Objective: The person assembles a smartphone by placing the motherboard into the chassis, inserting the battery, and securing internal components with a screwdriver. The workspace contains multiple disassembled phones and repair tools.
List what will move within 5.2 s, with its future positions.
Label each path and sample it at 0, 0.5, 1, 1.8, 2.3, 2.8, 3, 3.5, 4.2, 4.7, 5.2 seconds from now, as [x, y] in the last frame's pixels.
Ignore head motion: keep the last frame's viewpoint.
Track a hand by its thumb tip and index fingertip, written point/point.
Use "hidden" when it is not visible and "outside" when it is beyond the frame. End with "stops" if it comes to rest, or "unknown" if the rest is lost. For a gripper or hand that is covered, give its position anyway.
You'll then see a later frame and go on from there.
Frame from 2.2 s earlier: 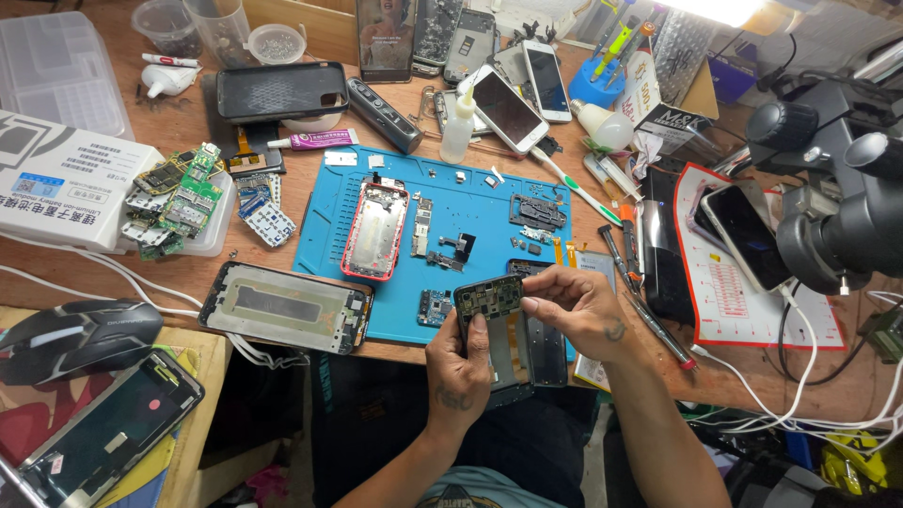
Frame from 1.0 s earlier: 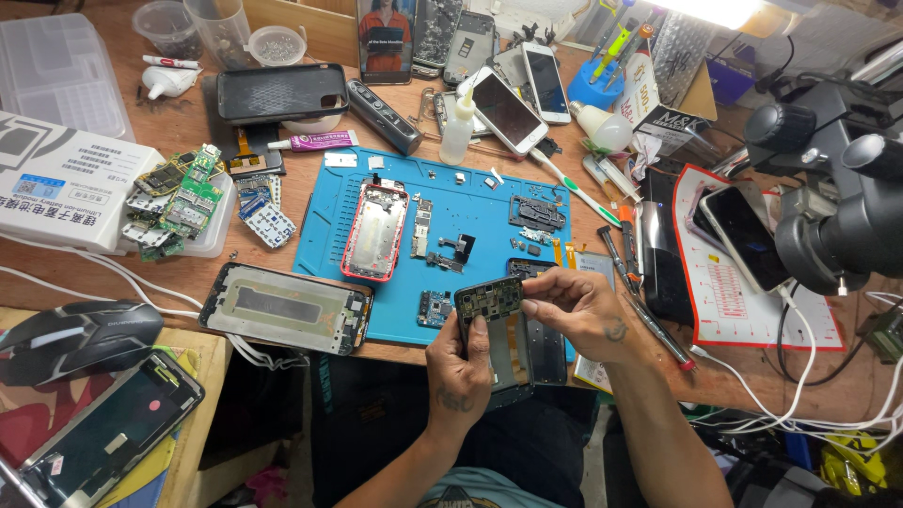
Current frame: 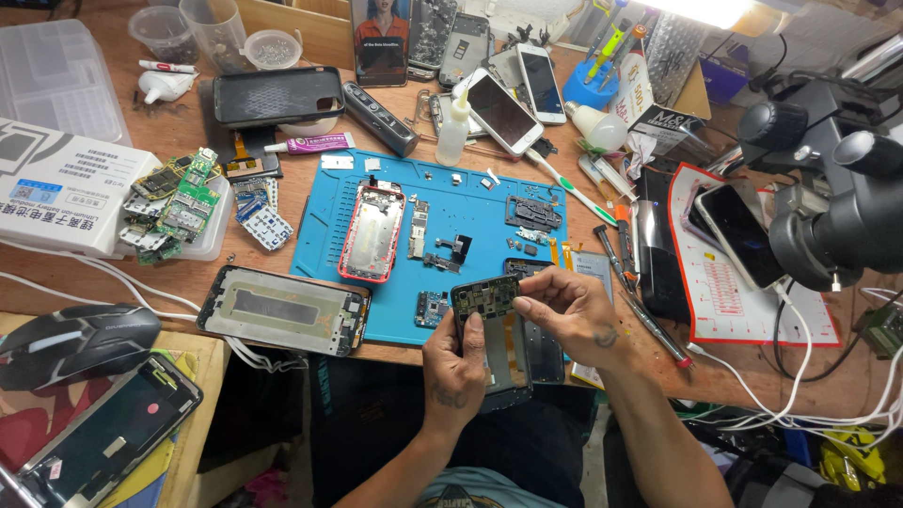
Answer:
white battery with green sticker: [588, 373] [588, 373] [588, 373] [588, 373] [606, 355] [611, 357] [617, 359] [633, 364] [502, 359] [500, 358] [504, 366]
left hand: [475, 316]/[493, 327] [473, 313]/[493, 321] [491, 315]/[497, 325] [491, 331]/[487, 292] [493, 334]/[487, 289] [492, 335]/[487, 292] [492, 335]/[487, 292] [478, 323]/[488, 293] [469, 343]/[486, 299] [487, 329]/[492, 307] [491, 335]/[498, 315]
right hand: [520, 306]/[518, 295] [521, 315]/[509, 297] [514, 315]/[515, 309] [613, 374]/[640, 337] [595, 383]/[629, 321] [599, 381]/[644, 338] [609, 372]/[651, 338] [652, 365]/[674, 334] [516, 352]/[524, 326] [507, 356]/[526, 329] [520, 337]/[531, 299]

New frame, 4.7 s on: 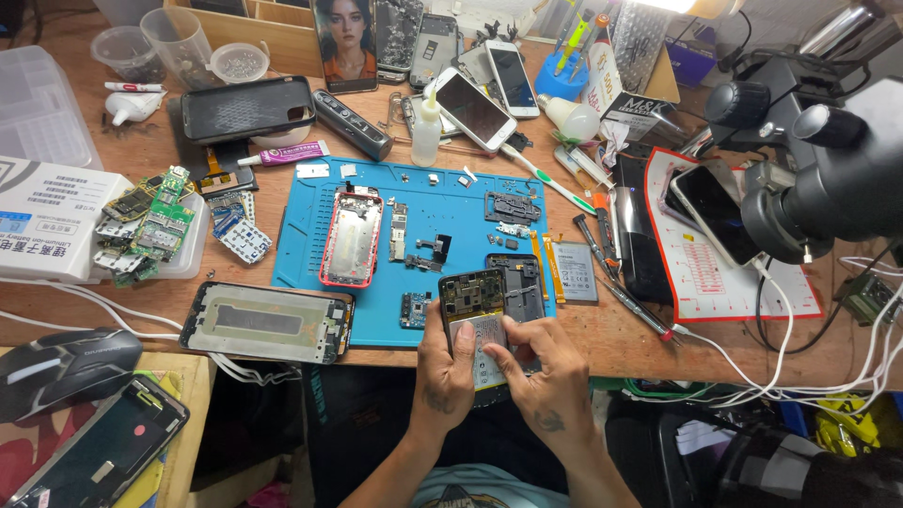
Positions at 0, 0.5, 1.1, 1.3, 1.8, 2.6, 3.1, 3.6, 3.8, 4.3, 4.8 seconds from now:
left hand: [467, 324]/[470, 302] [471, 330]/[478, 309] [472, 331]/[479, 312] [474, 332]/[480, 311] [475, 333]/[482, 313] [472, 331]/[478, 311] [475, 332]/[480, 314] [473, 333]/[479, 314] [474, 332]/[478, 312] [471, 332]/[478, 313] [466, 325]/[484, 332]
right hand: [489, 350]/[505, 322] [500, 329]/[509, 292] [494, 322]/[500, 305] [498, 324]/[498, 306] [501, 324]/[495, 307] [503, 327]/[499, 308] [502, 322]/[499, 307] [499, 321]/[495, 309] [498, 322]/[497, 306] [497, 323]/[495, 306] [500, 329]/[497, 315]

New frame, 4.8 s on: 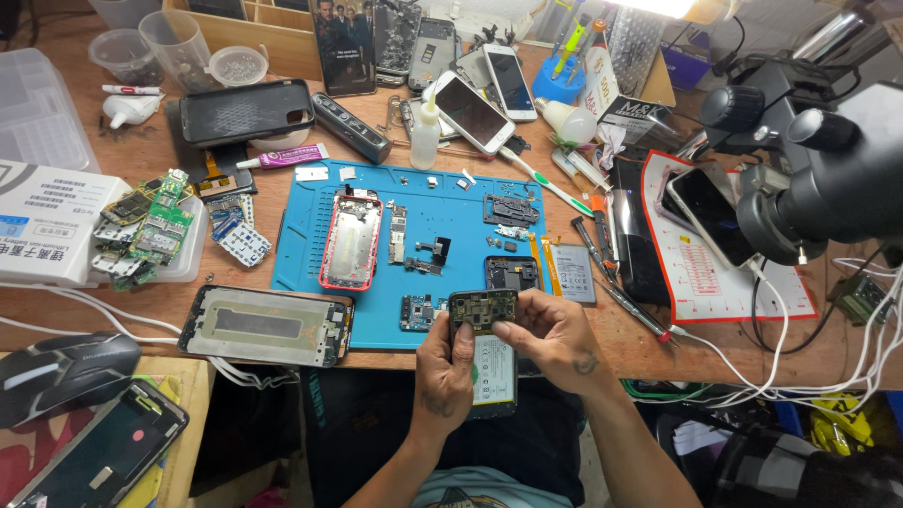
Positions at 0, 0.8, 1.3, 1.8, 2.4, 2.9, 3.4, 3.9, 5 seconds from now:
open smartphone chassis with motherboard: [484, 353] [461, 338] [463, 337] [462, 337] [461, 335] [474, 340] stops
white battery with green sticker: [490, 370] [470, 352] [473, 352] [471, 351] [469, 349] [479, 356] stops
thin metal bracket: hidden [514, 292] [510, 296] [509, 296] [543, 282] [472, 314] [471, 318] [479, 317] [489, 319]
left hand: [466, 328]/[484, 335] [426, 325]/[433, 297] [427, 325]/[435, 296] [425, 326]/[439, 296] [422, 326]/[427, 292] [432, 325]/[463, 307] [442, 319]/[467, 312] [448, 322]/[463, 305] [458, 321]/[467, 307]
right hand: [500, 331]/[497, 317] [556, 299]/[553, 282] [528, 295]/[527, 282] [524, 298]/[527, 287] [539, 282]/[541, 277] [492, 318]/[492, 307] [488, 332]/[476, 315] [500, 328]/[499, 317] [496, 328]/[506, 300]

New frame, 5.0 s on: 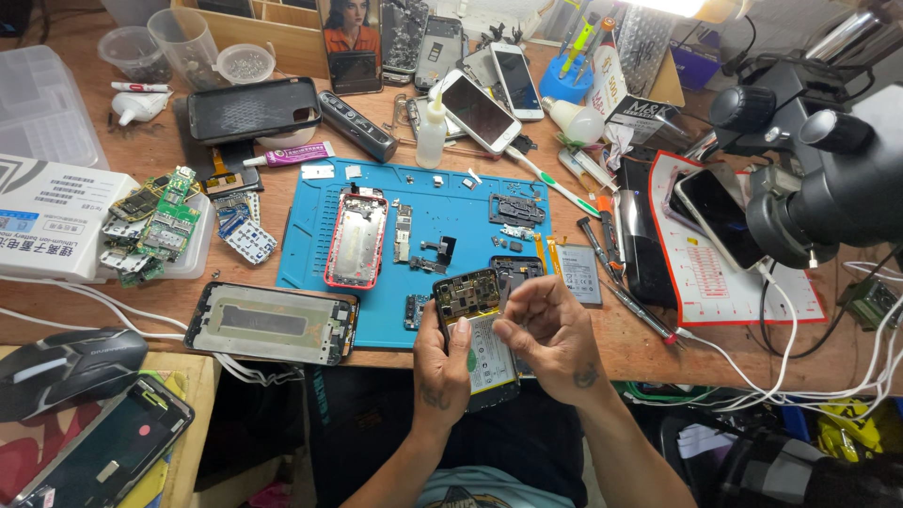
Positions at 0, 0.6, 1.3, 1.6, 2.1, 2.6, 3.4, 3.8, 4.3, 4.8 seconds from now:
right hand: [500, 327]/[511, 299] [509, 316]/[509, 293] [503, 314]/[506, 298] [497, 312]/[501, 300] [504, 315]/[501, 296] [502, 310]/[503, 296] [505, 316]/[503, 294] [503, 314]/[502, 296] [626, 273]/[629, 259] [647, 327]/[662, 318]

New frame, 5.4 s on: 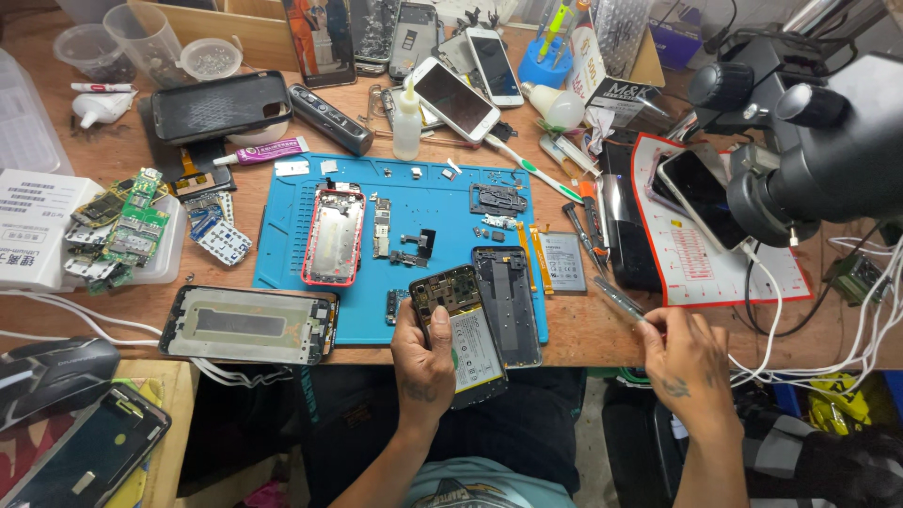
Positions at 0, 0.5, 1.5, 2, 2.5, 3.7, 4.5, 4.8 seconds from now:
precision screwdriver with red cap: [626, 305] [630, 304] [548, 280] [554, 281] [515, 278] [495, 271] [491, 277] [483, 281]
right hand: [641, 324]/[652, 320] [624, 301]/[634, 299] [546, 295]/[588, 247] [554, 297]/[605, 246] [529, 297]/[597, 241] [519, 292]/[583, 236] [516, 298]/[579, 245] [512, 300]/[571, 256]

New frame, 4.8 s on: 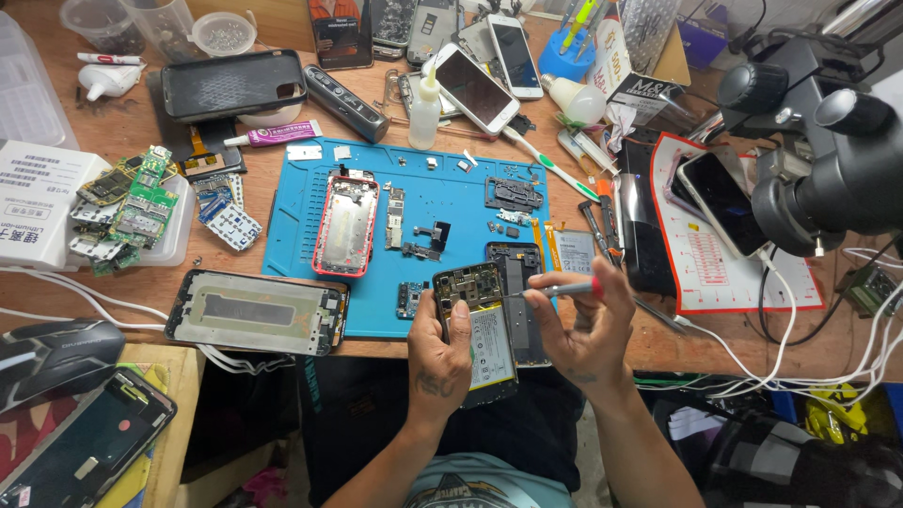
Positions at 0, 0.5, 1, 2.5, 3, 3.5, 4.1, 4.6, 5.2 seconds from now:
precision screwdriver with red cap: [562, 289] [547, 321] [542, 315] [568, 311] [581, 309] [549, 311] [536, 306] [528, 321] [505, 321]
right hand: [532, 299]/[599, 257] [529, 305]/[547, 296] [515, 328]/[533, 291] [552, 314]/[576, 283] [566, 308]/[595, 277] [531, 320]/[563, 285] [518, 316]/[547, 280] [497, 325]/[525, 301] [491, 323]/[509, 317]

